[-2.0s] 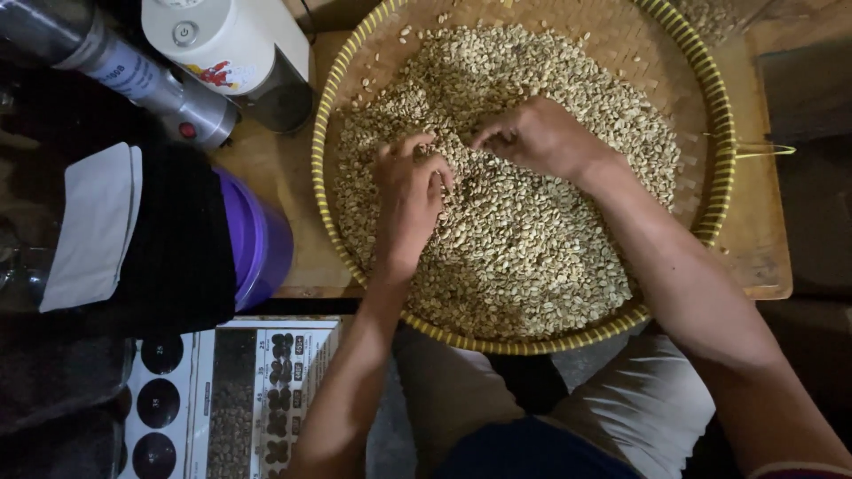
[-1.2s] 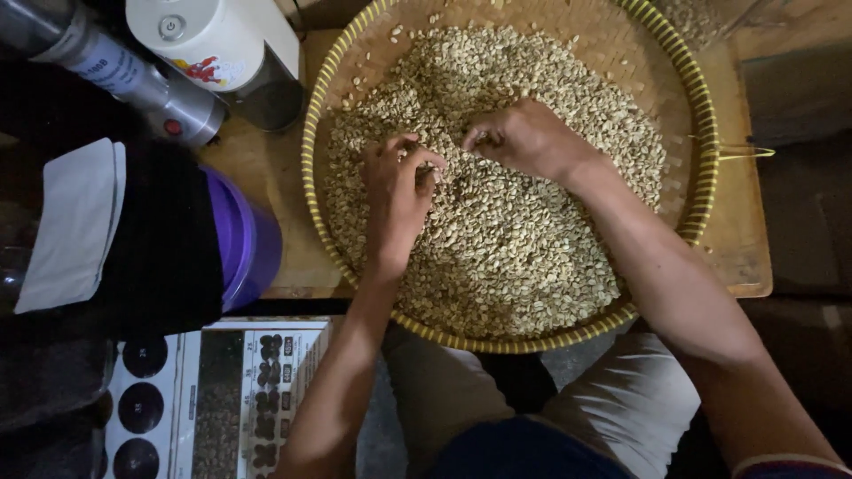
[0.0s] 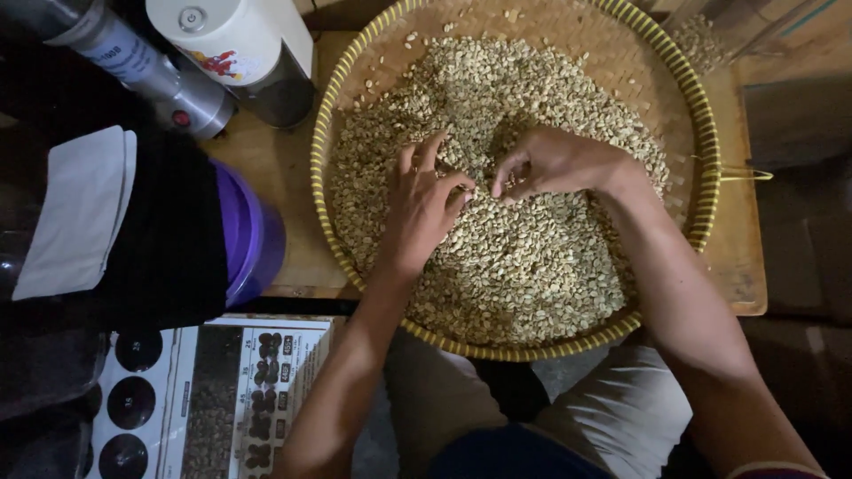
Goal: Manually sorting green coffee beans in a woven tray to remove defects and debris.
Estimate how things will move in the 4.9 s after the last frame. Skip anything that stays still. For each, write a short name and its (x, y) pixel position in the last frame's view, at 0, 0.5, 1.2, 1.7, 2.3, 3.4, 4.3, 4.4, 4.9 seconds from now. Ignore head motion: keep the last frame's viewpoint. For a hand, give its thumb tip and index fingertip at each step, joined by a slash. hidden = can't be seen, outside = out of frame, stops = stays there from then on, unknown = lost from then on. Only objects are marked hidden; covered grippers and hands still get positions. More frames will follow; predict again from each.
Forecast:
left hand: (465, 191)/(467, 187) (464, 193)/(467, 191) (451, 184)/(462, 174) (417, 165)/(413, 155) (442, 181)/(449, 163) (482, 176)/(475, 185) (444, 176)/(450, 156) stops
right hand: (506, 202)/(489, 185) (506, 205)/(493, 191) (524, 108)/(520, 130) (545, 68)/(557, 94) (581, 56)/(588, 73) (588, 60)/(571, 42) (511, 148)/(494, 142) (507, 164)/(488, 162) (530, 156)/(511, 159)

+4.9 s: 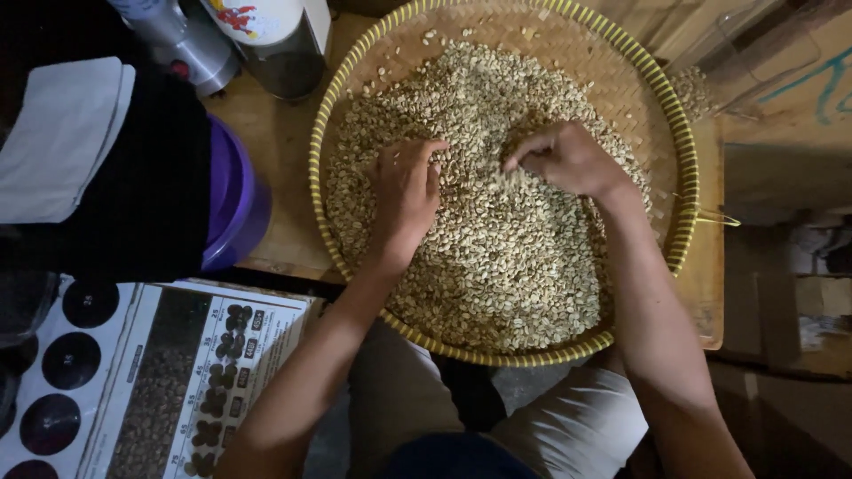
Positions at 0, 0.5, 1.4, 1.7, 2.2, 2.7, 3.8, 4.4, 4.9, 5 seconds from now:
left hand: (434, 169)/(448, 145) (430, 166)/(447, 147) (429, 167)/(443, 153) (431, 170)/(445, 156) (439, 169)/(452, 155) (447, 169)/(454, 157) (450, 174)/(459, 168) (451, 169)/(456, 166) (446, 169)/(451, 161) (443, 168)/(450, 162)
right hand: (525, 163)/(507, 163) (496, 168)/(472, 155) (478, 170)/(467, 159) (515, 166)/(499, 168) (491, 175)/(478, 174) (469, 167)/(460, 161) (499, 152)/(495, 140) stops

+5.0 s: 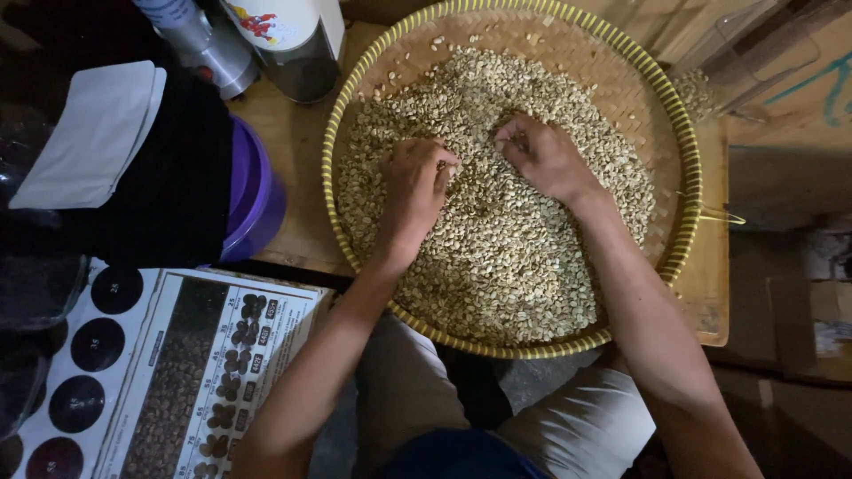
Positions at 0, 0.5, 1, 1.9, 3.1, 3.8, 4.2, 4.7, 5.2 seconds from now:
left hand: (451, 169)/(457, 163) (458, 165)/(457, 158) (467, 171)/(465, 165) (479, 197)/(481, 190) (469, 164)/(473, 153) (472, 167)/(472, 156) (470, 164)/(472, 153) (470, 161)/(460, 145) (453, 181)/(460, 160)
right hand: (504, 151)/(499, 142) (510, 135)/(511, 159) (470, 167)/(467, 179) (538, 107)/(555, 129) (492, 159)/(478, 163) (486, 166)/(480, 164) (494, 161)/(485, 163) (539, 103)/(548, 132) (532, 103)/(537, 133)

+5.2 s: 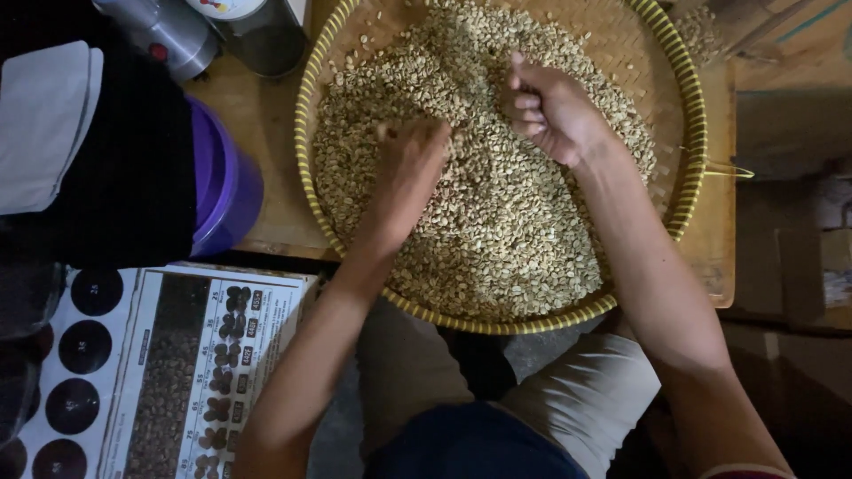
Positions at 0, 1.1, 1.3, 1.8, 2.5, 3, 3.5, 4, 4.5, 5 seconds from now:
pile of green coffee beans: (482, 173) (482, 173) (482, 173) (482, 173) (480, 177) (482, 170) (484, 173) (487, 169) (495, 163) (499, 159)
left hand: (438, 151)/(443, 127) (411, 125)/(418, 118) (413, 130)/(423, 145) (446, 150)/(444, 139) (438, 142)/(437, 130) (410, 135)/(423, 125) (419, 142)/(428, 127) (430, 138)/(428, 131) (433, 143)/(436, 124) (431, 137)/(437, 122)
right hand: (516, 57)/(522, 91) (480, 127)/(475, 115) (475, 165)/(466, 169) (469, 182)/(461, 156) (468, 162)/(448, 155) (514, 87)/(508, 67) (491, 127)/(481, 116) (510, 98)/(506, 79) (475, 114)/(468, 112) (498, 113)/(490, 109)

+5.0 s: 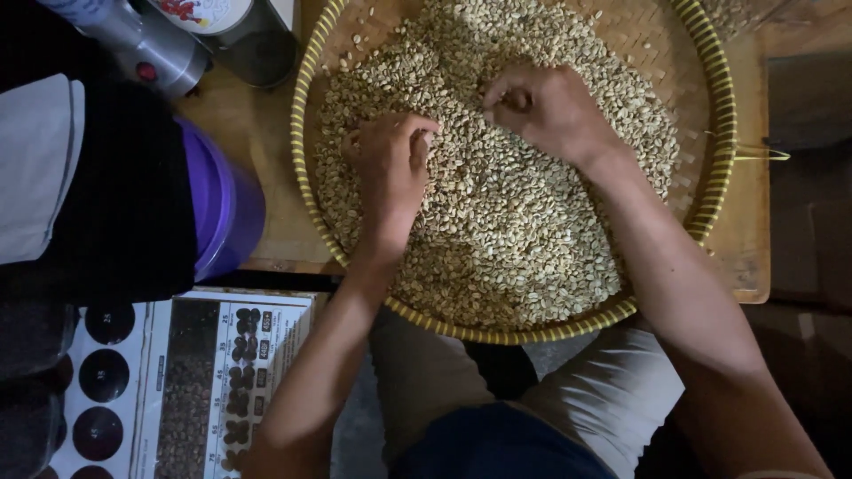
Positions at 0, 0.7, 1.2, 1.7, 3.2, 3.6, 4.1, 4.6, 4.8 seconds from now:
left hand: (428, 142)/(432, 127) (438, 152)/(440, 134) (412, 150)/(429, 119) (426, 139)/(428, 109) (431, 145)/(444, 120) (431, 144)/(442, 118) (433, 142)/(442, 120) (424, 129)/(422, 106) (438, 133)/(404, 97)
right hand: (496, 113)/(487, 109) (501, 124)/(489, 117) (506, 115)/(492, 113) (503, 109)/(487, 105) (469, 163)/(463, 131) (474, 164)/(462, 135) (475, 144)/(468, 132) (496, 110)/(479, 97) (527, 58)/(533, 98)

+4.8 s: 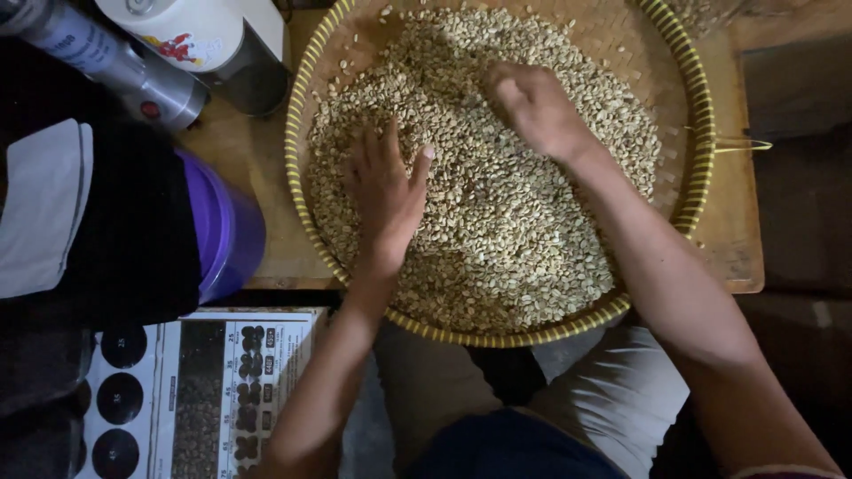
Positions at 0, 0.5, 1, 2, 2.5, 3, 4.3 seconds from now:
pile of green coffee beans: (479, 181) (501, 179) (495, 181) (475, 185) stops
left hand: (427, 150)/(393, 119) (573, 197)/(537, 125) (456, 121)/(481, 75) (443, 157)/(428, 139) (427, 139)/(420, 138) (419, 140)/(412, 139) (445, 164)/(451, 169)
right hand: (502, 76)/(512, 112) (569, 43)/(562, 75) (566, 45)/(555, 74) (485, 79)/(507, 112) (467, 88)/(501, 111) (464, 256)/(452, 250) (484, 54)/(509, 81)

